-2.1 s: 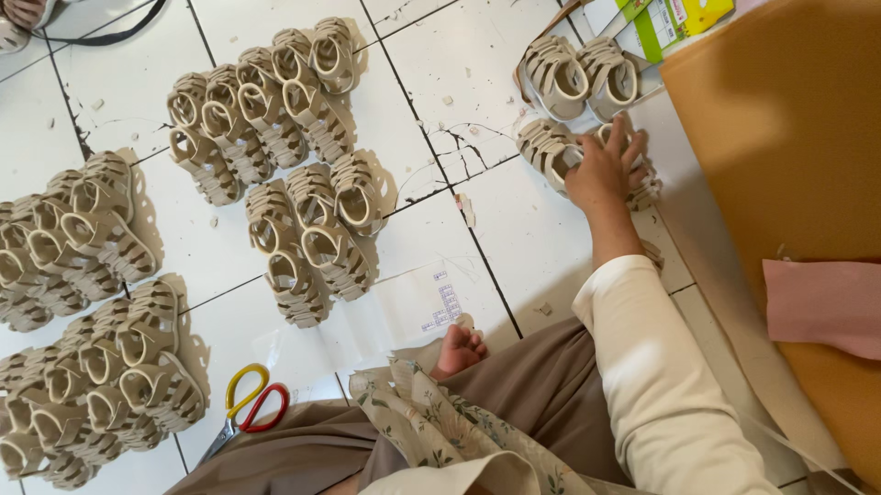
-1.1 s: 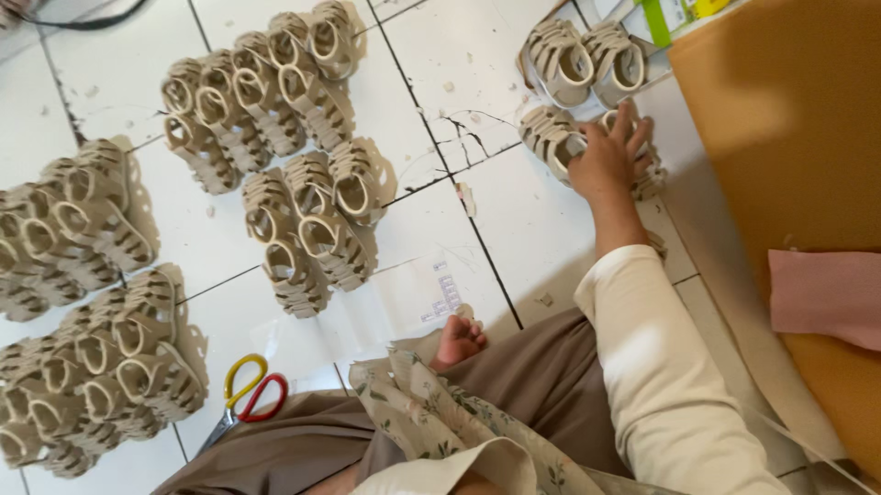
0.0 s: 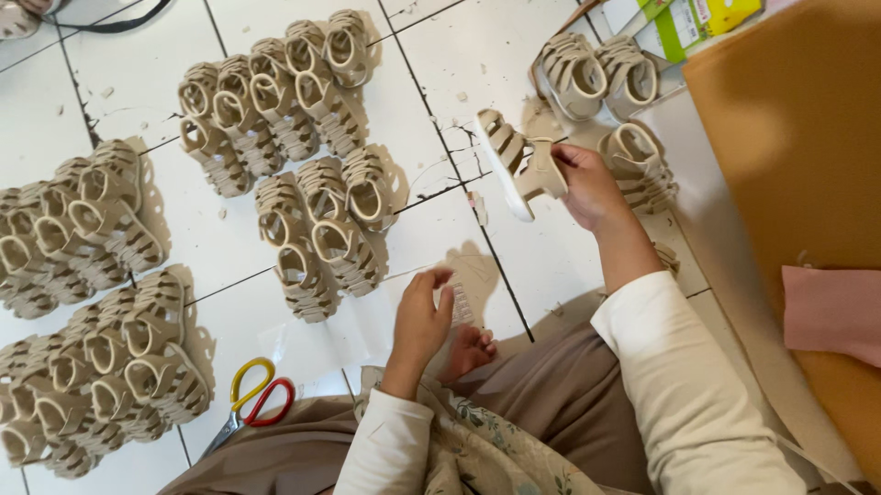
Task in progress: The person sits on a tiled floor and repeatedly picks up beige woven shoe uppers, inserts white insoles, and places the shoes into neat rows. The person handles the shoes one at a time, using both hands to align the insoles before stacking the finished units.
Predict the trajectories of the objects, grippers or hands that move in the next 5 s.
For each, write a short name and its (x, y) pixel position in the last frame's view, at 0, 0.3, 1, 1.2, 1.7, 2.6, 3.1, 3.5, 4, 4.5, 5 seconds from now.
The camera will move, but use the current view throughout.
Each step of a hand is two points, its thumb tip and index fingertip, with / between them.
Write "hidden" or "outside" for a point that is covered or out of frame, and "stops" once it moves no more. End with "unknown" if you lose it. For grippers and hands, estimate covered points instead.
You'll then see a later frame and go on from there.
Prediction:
beige woven sandal: (520, 164) (513, 180) (375, 290) (347, 304) (369, 323) (380, 321) (358, 321) (360, 324) (358, 325) (360, 326) (345, 335)
left hand: (449, 288)/(449, 274) (431, 348)/(426, 310) (358, 295)/(389, 273) (345, 304)/(350, 280) (387, 324)/(360, 300) (392, 322)/(374, 294) (340, 312)/(395, 296) (351, 310)/(398, 295) (350, 311)/(398, 296) (350, 313)/(398, 296) (335, 319)/(382, 309)
right hand: (542, 153)/(531, 150) (538, 175)/(515, 163) (431, 273)/(422, 272) (449, 306)/(459, 300) (457, 314)/(442, 306) (454, 316)/(443, 314) (426, 324)/(411, 316) (409, 328)/(388, 319) (408, 330)/(379, 314) (411, 328)/(377, 312) (410, 336)/(375, 333)

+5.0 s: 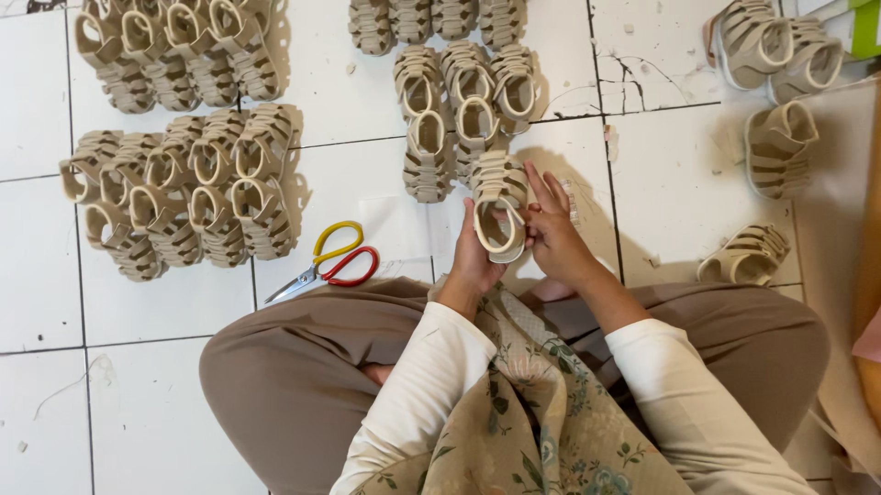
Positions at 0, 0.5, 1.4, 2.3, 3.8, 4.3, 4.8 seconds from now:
beige woven sandal: (498, 205) (516, 220) (522, 123) (521, 134) stops
beige woven sandal: (745, 257) (745, 257) (745, 257) (745, 257) (618, 191) (499, 215) (501, 215)
left hand: (465, 198)/(514, 202) (482, 200)/(525, 208) (543, 272)/(546, 235) (498, 223)/(480, 195) (533, 246)/(528, 221) (465, 199)/(509, 197) (470, 201)/(501, 199)
right hand: (536, 234)/(508, 220) (543, 238)/(525, 228) (500, 138)/(514, 109) (515, 167)/(549, 108) (645, 189)/(632, 152) (568, 211)/(558, 198) (584, 245)/(553, 236)

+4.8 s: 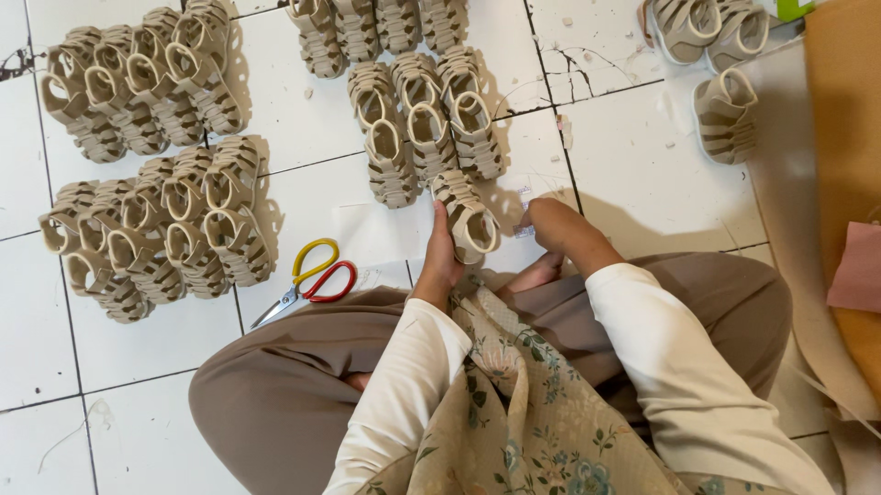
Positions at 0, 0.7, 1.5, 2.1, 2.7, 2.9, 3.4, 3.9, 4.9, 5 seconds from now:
right hand: (552, 232)/(522, 227) (550, 231)/(524, 224) (550, 230)/(524, 225) (551, 231)/(523, 224) (536, 233)/(529, 227) (525, 231)/(527, 225) (510, 219)/(519, 204) (506, 229)/(487, 220) (508, 230)/(480, 214) (514, 231)/(477, 220)

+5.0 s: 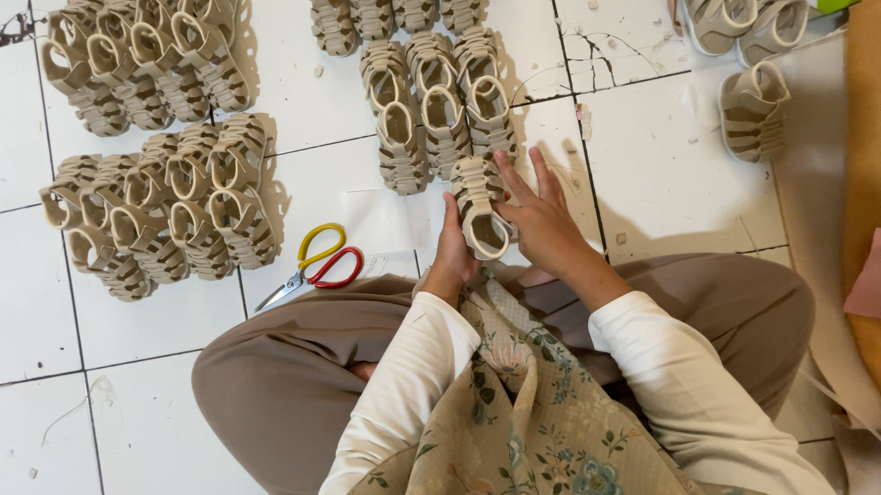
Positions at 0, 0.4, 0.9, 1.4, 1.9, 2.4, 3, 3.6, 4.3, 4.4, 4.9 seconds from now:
beige woven sandal: (480, 208) (468, 207) (500, 198) (564, 95) (529, 63) (521, 65) stops
beige woven sandal: (752, 111) (752, 111) (752, 111) (752, 111) (752, 111) (752, 111) (726, 111) (465, 195) (452, 194) stops
left hand: (445, 192)/(491, 188) (430, 195)/(485, 186) (460, 198)/(498, 188) (523, 206)/(530, 199) (530, 202)/(538, 196) (533, 206)/(538, 198) (512, 217)/(514, 207) (443, 205)/(473, 189) (477, 229)/(413, 196) stops
right hand: (529, 224)/(491, 211) (523, 223)/(481, 209) (522, 208)/(513, 189) (569, 111)/(577, 100) (540, 83)/(547, 65) (582, 85)/(587, 47) (711, 127)/(740, 111) (581, 191)/(577, 174) (556, 227)/(541, 214) (557, 229)/(541, 215) (563, 237)/(542, 225)

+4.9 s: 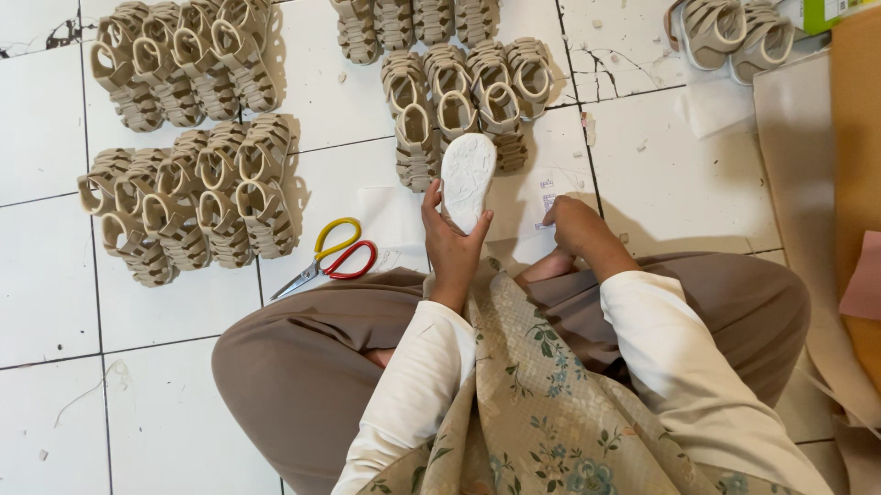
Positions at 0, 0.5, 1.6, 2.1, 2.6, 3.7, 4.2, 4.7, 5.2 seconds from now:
beige woven sandal: (467, 182) (460, 182) (458, 181) (479, 187) (488, 184) (478, 181) (472, 177) (358, 123) (363, 91)
left hand: (489, 214)/(434, 182) (487, 214)/(429, 182) (485, 211)/(427, 182) (451, 197)/(483, 198) (468, 196)/(495, 177) (462, 202)/(494, 191) (451, 198)/(482, 190) (345, 128)/(363, 134) (360, 112)/(339, 102)
right hand: (568, 235)/(548, 224) (567, 235)/(548, 226) (559, 227)/(546, 221) (549, 215)/(549, 199) (526, 200)/(504, 182) (526, 202)/(489, 179) (495, 207)/(477, 166) (656, 146)/(651, 117) (634, 147)/(633, 134)

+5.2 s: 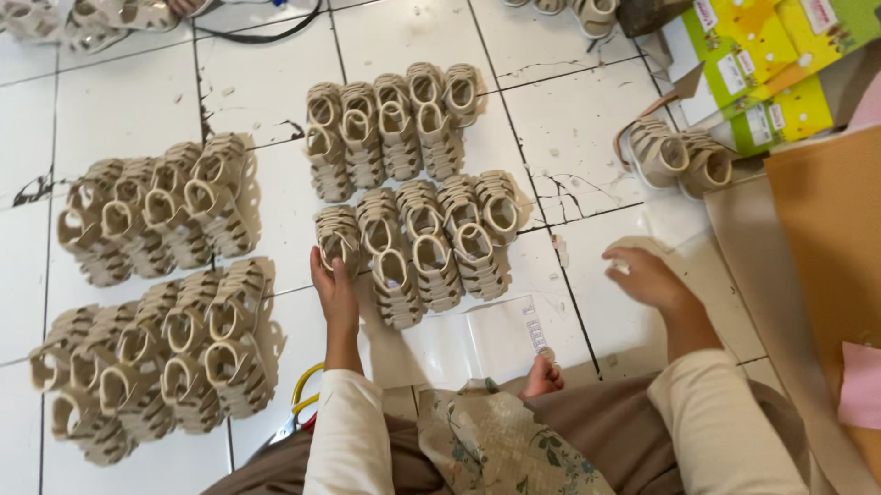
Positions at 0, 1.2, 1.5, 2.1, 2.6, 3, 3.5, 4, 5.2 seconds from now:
beige woven sandal: (655, 151) (480, 292) (481, 325) (462, 312) (467, 318) (471, 318) (471, 318) (459, 319) (457, 318)
left hand: (335, 259)/(313, 247) (480, 327)/(458, 296) (522, 380)/(447, 328) (490, 366)/(457, 325) (470, 331)/(473, 322) (473, 334)/(483, 329) (473, 335)/(479, 324) (460, 332)/(465, 318) (453, 331)/(457, 316)
right hand: (607, 272)/(604, 257) (550, 308)/(537, 289) (550, 383)/(531, 348) (568, 332)/(558, 326) (526, 350)/(545, 336) (536, 337)/(537, 317) (528, 345)/(536, 316) (515, 347)/(538, 313) (529, 342)/(529, 333)

